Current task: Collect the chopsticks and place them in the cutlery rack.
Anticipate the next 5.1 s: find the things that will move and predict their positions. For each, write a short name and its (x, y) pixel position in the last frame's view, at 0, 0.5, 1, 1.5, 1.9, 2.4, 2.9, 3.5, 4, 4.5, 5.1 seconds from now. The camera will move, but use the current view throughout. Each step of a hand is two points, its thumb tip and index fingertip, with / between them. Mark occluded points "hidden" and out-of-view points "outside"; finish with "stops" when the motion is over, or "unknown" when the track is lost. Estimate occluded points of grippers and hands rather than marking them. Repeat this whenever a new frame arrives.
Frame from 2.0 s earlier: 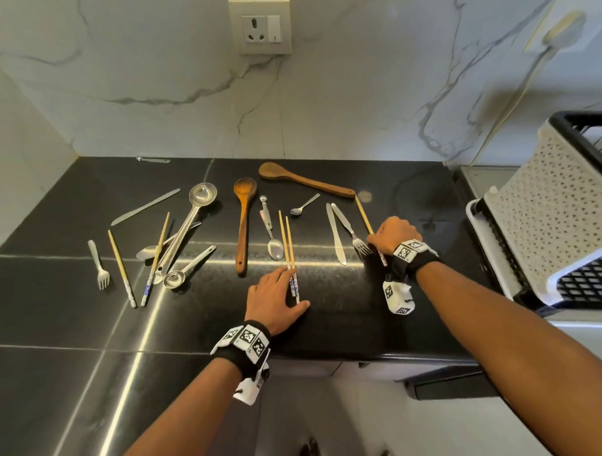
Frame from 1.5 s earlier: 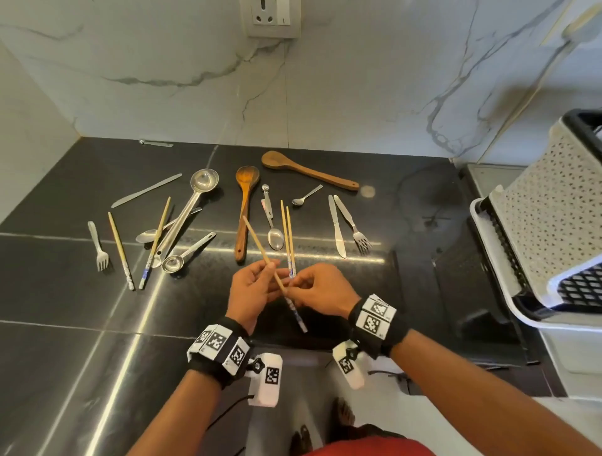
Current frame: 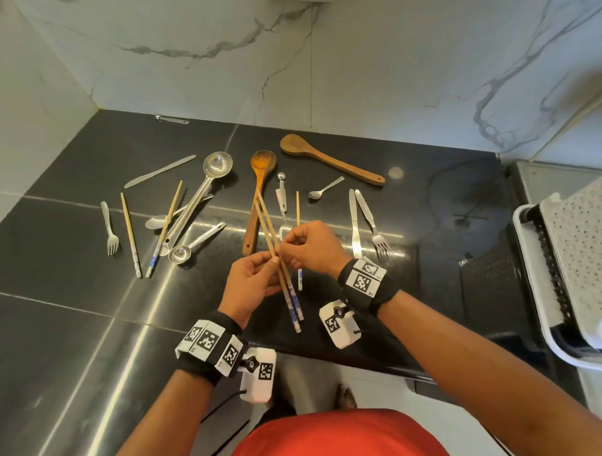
wooden chopstick with blue-white end: (277, 266) (236, 255) (230, 262) (171, 278) (90, 299) (80, 312) hidden hidden hidden hidden hidden
wooden chopstick with blue-white end: (280, 256) (237, 246) (232, 254) (172, 270) (89, 291) (81, 305) hidden hidden hidden hidden hidden
wooden chopstick with blue-white end: (299, 240) (297, 239) (261, 227) (171, 267) (88, 285) (82, 300) hidden hidden hidden hidden hidden
wooden chopstick with blue-white end: (165, 228) (165, 228) (165, 228) (165, 228) (163, 229) (153, 215) (130, 284) hidden hidden hidden hidden
wooden chopstick with blue-white end: (131, 235) (131, 235) (131, 235) (131, 235) (131, 235) (131, 235) (131, 235) (133, 237) (125, 266) hidden hidden
bundle of wooden chopsticks: hidden hidden hidden hidden hidden hidden (123, 290) (75, 312) (119, 284) (172, 261) (225, 239)
left hand: (274, 259)/(284, 255) (240, 248)/(242, 241) (231, 253)/(236, 248) (174, 263)/(180, 259) (95, 283)/(98, 280) (90, 296)/(93, 288) (115, 275)/(126, 267) (63, 302)/(66, 290) (113, 264)/(117, 260) (169, 245)/(166, 245) (236, 230)/(238, 225)
right hand: (278, 246)/(282, 251) (291, 256)/(309, 262) (273, 254)/(274, 259) (197, 278)/(201, 277) (157, 206)/(175, 211) (138, 195)/(148, 206) (111, 267)/(124, 272) (129, 258)/(144, 253) (144, 288)/(154, 289) (209, 273)/(227, 269) (285, 234)/(269, 244)

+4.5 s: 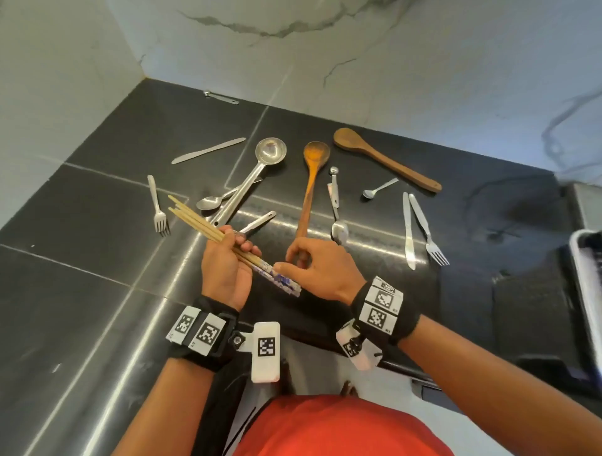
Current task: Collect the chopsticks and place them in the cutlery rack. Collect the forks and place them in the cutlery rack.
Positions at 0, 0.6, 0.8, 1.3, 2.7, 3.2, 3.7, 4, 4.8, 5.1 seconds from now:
bundle of wooden chopsticks: (235, 247) (297, 232) (324, 248) (406, 263) outside outside outside outside hidden hidden
left hand: (233, 231)/(232, 231) (314, 225)/(313, 219) (349, 243)/(350, 236) (410, 256)/(414, 252) outside outside outside outside (428, 351)/(410, 319) (356, 352)/(343, 312)
right hand: (276, 265)/(289, 262) (359, 234)/(337, 242) (369, 265)/(354, 262) (452, 295)/(439, 276) outside unknown

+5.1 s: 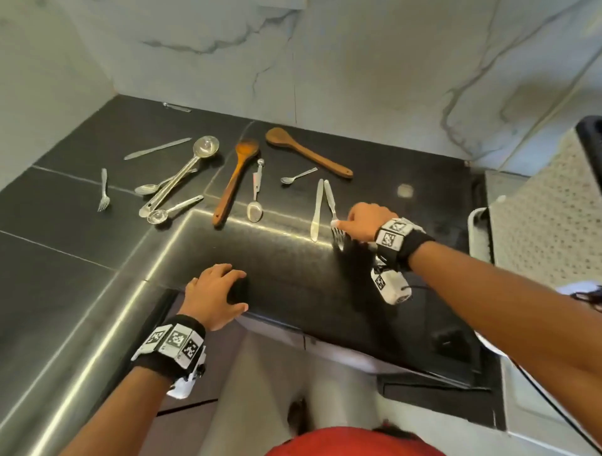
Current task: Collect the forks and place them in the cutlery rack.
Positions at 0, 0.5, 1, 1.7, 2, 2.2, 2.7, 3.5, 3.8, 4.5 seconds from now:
large steel fork: (333, 213) (334, 208) (332, 172) (158, 239) (103, 236) (79, 241) (53, 254) (69, 237) (125, 231) (263, 232)
small steel fork: (103, 190) (103, 190) (103, 190) (103, 190) (103, 190) (103, 190) (98, 209) (80, 210) (125, 221) (261, 229)
left hand: (247, 307)/(244, 275) (247, 309)/(245, 277) (269, 246)/(263, 226) (152, 229)/(152, 221) (89, 228)/(91, 223) (61, 232)/(66, 229) (36, 247)/(44, 245) (59, 233)/(61, 227) (121, 222)/(124, 213) (261, 227)/(263, 220)
right hand: (332, 223)/(352, 235) (340, 228)/(344, 236) (357, 166)/(357, 167) (159, 190)/(165, 195) (132, 192)/(130, 195) (107, 194)/(91, 201) (100, 202)/(90, 208) (51, 197)/(55, 187) (104, 206)/(111, 197) (275, 237)/(264, 233)

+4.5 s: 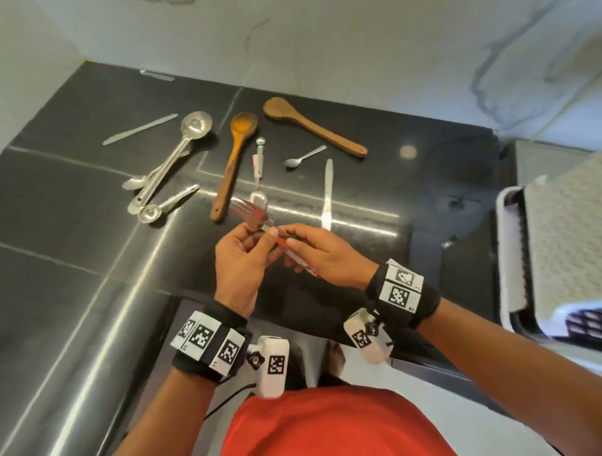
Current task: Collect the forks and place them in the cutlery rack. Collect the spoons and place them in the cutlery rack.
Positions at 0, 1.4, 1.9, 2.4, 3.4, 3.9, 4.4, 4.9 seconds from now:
large steel fork: (274, 237) hidden outside outside hidden hidden hidden hidden
small steel fork: (270, 232) outside outside outside hidden hidden hidden hidden
small steel teaspoon: (306, 156) (306, 156) (306, 156) (306, 156) (306, 156) (296, 161) (240, 207) (191, 226)
left hand: (271, 231)/(273, 224) outside outside outside (242, 264)/(241, 236) (243, 264)/(241, 235) (247, 224)/(244, 212) (198, 229)/(202, 221)
right hand: (287, 241)/(273, 235) outside outside outside (323, 203)/(329, 203) (292, 166)/(290, 160) (230, 197)/(231, 191) (270, 184)/(254, 184)

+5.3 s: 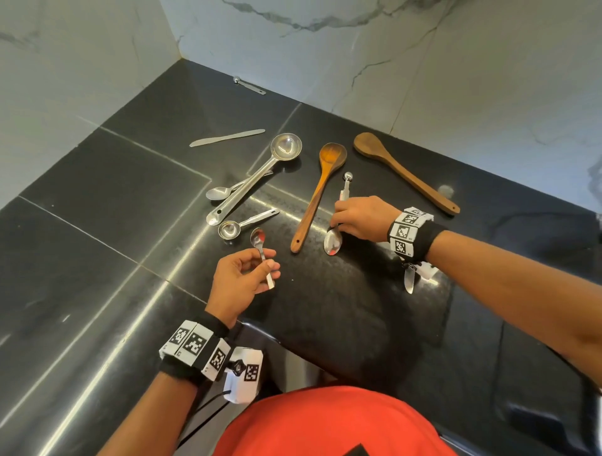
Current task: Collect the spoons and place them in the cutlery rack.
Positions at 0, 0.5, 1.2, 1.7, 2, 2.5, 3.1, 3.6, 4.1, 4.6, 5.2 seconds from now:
steel tablespoon: (337, 226) (286, 240) (196, 246) (162, 253) (163, 249) (170, 249) (263, 255) (323, 272) (382, 317) (565, 326) outside
steel tablespoon: (237, 186) (237, 186) (237, 186) (240, 187) (237, 190) (181, 169) (264, 253) (325, 272) (382, 318) (567, 327) outside
left hand: (271, 263)/(275, 253) (262, 252)/(270, 244) (192, 259)/(207, 253) (158, 259)/(175, 250) (160, 255)/(175, 246) (168, 250)/(181, 242) (265, 259)/(271, 248) (327, 283)/(337, 279) (369, 294)/(375, 293) (551, 278)/(560, 277) outside
right hand: (338, 228)/(332, 226) (284, 235)/(283, 234) (223, 222)/(229, 220) (242, 182)/(237, 185) (238, 188)/(240, 189) (184, 172)/(182, 171) (268, 247)/(271, 250) (331, 274)/(328, 273) (387, 320)/(383, 312) outside/(580, 336) outside

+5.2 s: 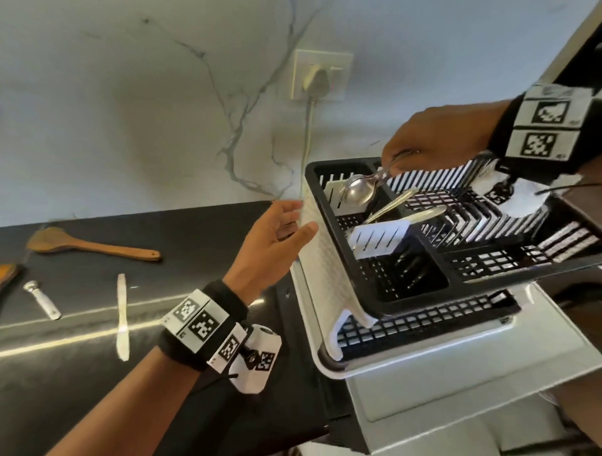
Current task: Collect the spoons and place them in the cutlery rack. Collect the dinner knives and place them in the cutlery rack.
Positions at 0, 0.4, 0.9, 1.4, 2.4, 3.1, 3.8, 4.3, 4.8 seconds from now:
steel tablespoon: (381, 176) (362, 208) (365, 209) (368, 202) hidden hidden hidden hidden hidden
steel tablespoon: (381, 176) (362, 208) (365, 209) (368, 202) hidden hidden hidden hidden hidden
steel dinner knife: (122, 316) (122, 316) (122, 316) (122, 316) (118, 312) (124, 389) outside outside outside
left hand: (315, 224)/(306, 204) (345, 224)/(321, 198) (339, 227)/(320, 200) (301, 240)/(302, 227) outside/(8, 415) outside/(5, 421) outside outside outside
right hand: (386, 168)/(385, 173) (365, 197)/(362, 205) (366, 189)/(360, 196) (314, 167)/(311, 164) (106, 354)/(117, 337) outside/(143, 397) outside outside outside

